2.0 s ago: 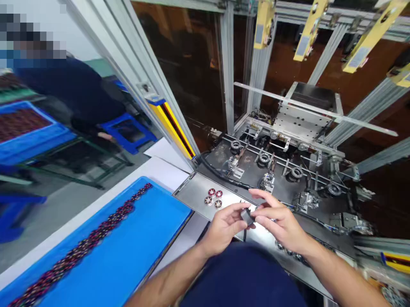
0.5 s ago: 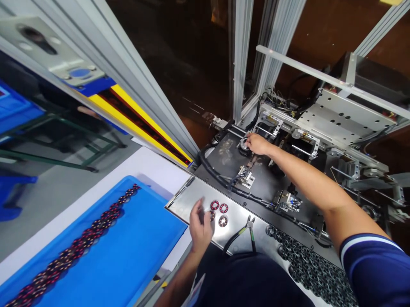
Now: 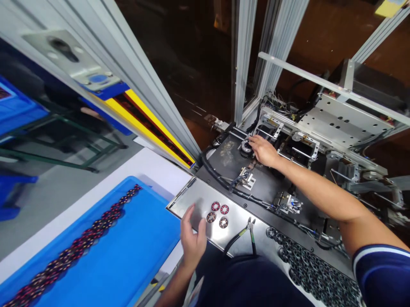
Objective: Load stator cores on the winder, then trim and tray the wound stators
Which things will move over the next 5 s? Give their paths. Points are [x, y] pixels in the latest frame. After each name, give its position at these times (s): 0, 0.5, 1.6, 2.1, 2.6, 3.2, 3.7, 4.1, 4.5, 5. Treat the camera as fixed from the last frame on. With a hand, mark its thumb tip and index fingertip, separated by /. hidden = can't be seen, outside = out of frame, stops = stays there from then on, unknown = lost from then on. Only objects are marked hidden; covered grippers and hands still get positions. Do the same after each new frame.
dark ring-shaped stator core: hidden hidden outside outside [288, 165] [281, 165] [283, 166] [284, 167] [287, 170] [287, 170]
left hand: [203, 218]/[195, 206] [263, 238]/[270, 232] outside/[298, 286] outside [265, 246]/[265, 230] [263, 244]/[262, 229] [263, 249]/[262, 237] [268, 268]/[271, 256] [279, 270]/[286, 263] outside/[300, 294]
right hand: [252, 150]/[246, 146] [266, 159]/[254, 142] outside outside [288, 169]/[287, 173] [278, 170]/[277, 166] [286, 170]/[282, 166] [297, 179]/[283, 172] [330, 205]/[317, 185] outside/[311, 301]

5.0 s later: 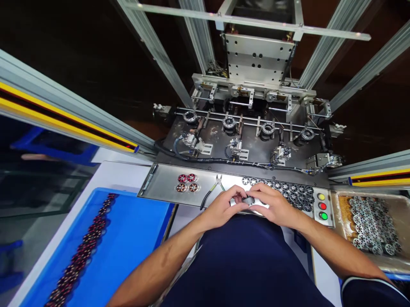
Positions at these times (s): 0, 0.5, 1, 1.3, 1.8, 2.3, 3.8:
dark ring-shaped stator core: [248, 200] [240, 203] [261, 136] [266, 128] stops
dark ring-shaped stator core: hidden hidden hidden [256, 200] [255, 204] [245, 195] [242, 206]
left hand: [247, 205]/[245, 199] [239, 207]/[243, 195] [247, 204]/[251, 194] [257, 210]/[264, 203] [256, 211]/[256, 206] [244, 200]/[243, 193] [239, 212]/[241, 200]
right hand: [250, 208]/[241, 194] [246, 199]/[241, 205] [264, 141]/[260, 148] [269, 127]/[268, 131] [268, 129]/[268, 133] [269, 129]/[266, 131] [252, 210]/[247, 211]

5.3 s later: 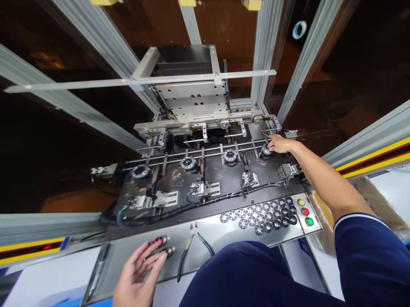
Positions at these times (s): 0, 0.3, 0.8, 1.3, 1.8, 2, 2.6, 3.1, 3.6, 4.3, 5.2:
left hand: [164, 256]/[149, 243] [163, 258]/[151, 246] [164, 258]/[149, 245] [165, 260]/[152, 245] [163, 261]/[152, 246] [162, 263]/[151, 247] [166, 262]/[157, 247] [167, 260]/[159, 245] [179, 254]/[174, 243] [193, 254]/[193, 247] [140, 256]/[122, 253]
right hand: [267, 151]/[266, 148] [267, 152]/[266, 148] [266, 150]/[265, 147] [266, 150]/[266, 146] [269, 154]/[267, 148] [275, 157]/[267, 149] [278, 159]/[265, 150] [278, 158]/[263, 150] [305, 210]/[310, 196] [305, 235]/[309, 222] [301, 220]/[304, 208]

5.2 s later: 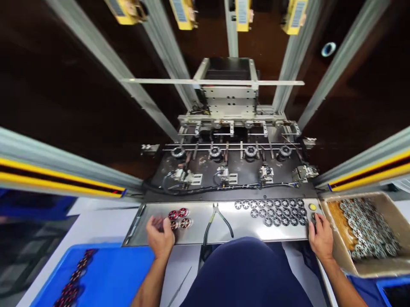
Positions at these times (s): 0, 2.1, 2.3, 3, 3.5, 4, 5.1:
left hand: [167, 219]/[155, 214] [172, 215]/[168, 212] [172, 215]/[168, 214] [169, 218]/[170, 217] stops

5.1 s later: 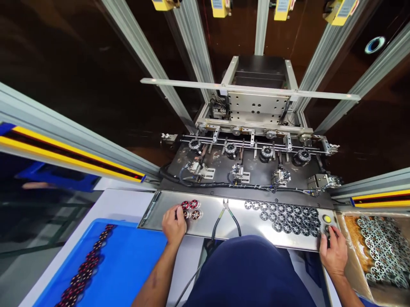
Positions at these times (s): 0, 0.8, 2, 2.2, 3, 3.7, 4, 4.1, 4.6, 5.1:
right hand: [323, 235]/[328, 226] [323, 235]/[328, 226] [322, 234]/[329, 224] [322, 234]/[329, 224] [324, 239]/[328, 226] [332, 240]/[331, 227] [295, 193]/[296, 181] [238, 164]/[236, 157] [194, 150]/[194, 145] [195, 136]/[199, 133]

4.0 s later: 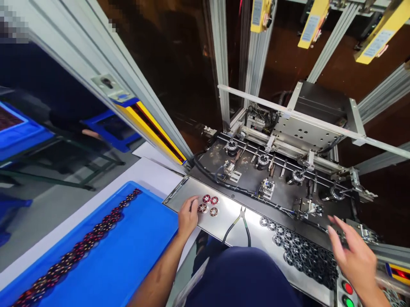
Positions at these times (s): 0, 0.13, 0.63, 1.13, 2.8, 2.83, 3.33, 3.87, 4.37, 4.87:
left hand: [195, 201]/[199, 198] [186, 207]/[191, 201] [170, 207]/[178, 200] [230, 156]/[230, 148] [259, 173]/[263, 162] [259, 173]/[264, 162] [258, 174]/[264, 162] [256, 177]/[265, 162] [294, 191]/[293, 178] [295, 194]/[301, 180]
right hand: [327, 234]/[330, 222] [277, 183]/[275, 175] [230, 152]/[231, 147] [234, 139]/[237, 137] [263, 160]/[266, 159] [263, 159]/[266, 158] [262, 155]/[263, 155] [317, 179]/[317, 183] [301, 180]/[301, 176] [298, 165]/[299, 163]

